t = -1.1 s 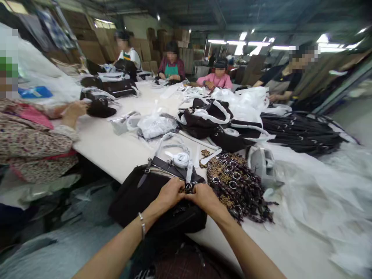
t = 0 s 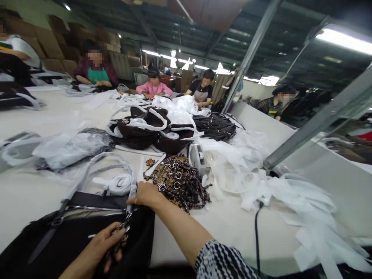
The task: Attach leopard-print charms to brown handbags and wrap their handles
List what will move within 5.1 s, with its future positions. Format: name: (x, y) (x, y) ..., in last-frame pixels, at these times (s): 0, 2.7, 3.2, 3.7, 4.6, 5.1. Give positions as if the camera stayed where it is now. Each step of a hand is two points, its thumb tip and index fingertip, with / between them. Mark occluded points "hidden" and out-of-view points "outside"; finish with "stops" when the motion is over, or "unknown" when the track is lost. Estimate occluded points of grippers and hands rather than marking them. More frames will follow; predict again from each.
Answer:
dark brown handbag with white-wrapped handles: (78, 236) (107, 215) (111, 217) (102, 222) stops
leopard-print charm: (119, 239) (135, 213) (128, 198) (120, 210) (131, 212) (126, 225)
white wrapping sheet: hidden (224, 137) (174, 181) (105, 243) (110, 238) (114, 233)
white wrapping sheet: hidden (207, 126) (211, 137) stops
left hand: (130, 227)/(127, 234) (140, 204)/(138, 208) (137, 192)/(134, 190) (132, 198)/(134, 193) (131, 208)/(132, 190) (109, 224)/(109, 206)
right hand: (127, 206)/(139, 189) (226, 135)/(220, 134) unknown

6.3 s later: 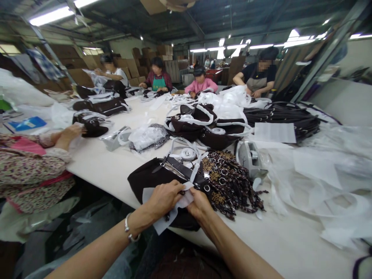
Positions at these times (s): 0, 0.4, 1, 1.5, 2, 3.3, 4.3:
left hand: (180, 195)/(185, 188) (175, 196)/(182, 190) (154, 201)/(159, 203) (186, 188)/(185, 190) (183, 191)/(181, 191) (182, 193)/(181, 191) (185, 191)/(180, 191)
right hand: (186, 185)/(186, 185) (184, 184)/(185, 188) (183, 187)/(184, 189) (184, 186)/(184, 189) (192, 200)/(185, 186) (185, 185)/(183, 182) unknown

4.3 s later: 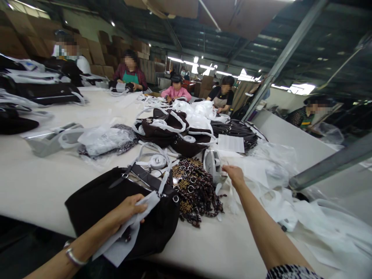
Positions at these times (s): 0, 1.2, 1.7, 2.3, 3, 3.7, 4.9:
white wrapping sheet: (128, 229) (127, 230) (129, 229) (131, 225) (129, 224) (123, 226) (105, 237)
left hand: (152, 205)/(145, 206) (151, 205)/(146, 205) (148, 206)/(146, 205) (147, 207)/(147, 202) (146, 207)/(147, 204) (139, 217)/(148, 197) (112, 233)/(117, 222)

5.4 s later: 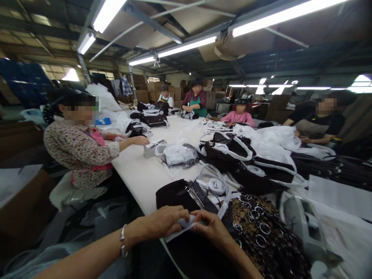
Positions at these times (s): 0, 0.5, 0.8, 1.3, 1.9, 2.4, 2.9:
white wrapping sheet: (181, 227) (185, 226) (187, 221) (188, 222) (191, 226) (188, 224) (185, 225)
right hand: (192, 227)/(194, 227) (190, 230)/(193, 228) (192, 226)/(195, 226) (192, 228)/(194, 226) (195, 231)/(192, 216) (182, 235)/(186, 222) (184, 239)/(187, 223)

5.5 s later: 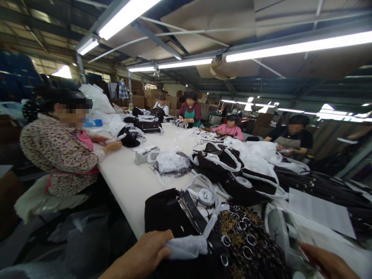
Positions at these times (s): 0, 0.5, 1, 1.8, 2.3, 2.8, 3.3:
white wrapping sheet: (186, 247) (186, 246) (184, 243) (175, 239) (172, 242) (172, 240) (166, 244)
left hand: (166, 251)/(171, 251) (166, 251)/(169, 252) (173, 245)/(173, 247) (169, 243)/(173, 243) (171, 246)/(174, 243) (174, 243)/(175, 239) (170, 243)/(171, 238)

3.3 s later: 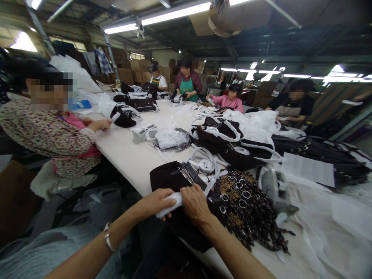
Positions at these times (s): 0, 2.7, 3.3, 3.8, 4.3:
dark brown handbag with white-wrapped handles: (183, 203) (166, 186) (173, 191) (168, 179) (171, 182)
white wrapping sheet: (173, 203) (197, 212) stops
left hand: (176, 202)/(177, 198) (167, 221)/(165, 231) (178, 192)/(182, 189) (182, 196)/(181, 199) (176, 192)/(178, 195)
right hand: (185, 196)/(181, 195) (197, 164)/(194, 167) (185, 176)/(180, 173) unknown

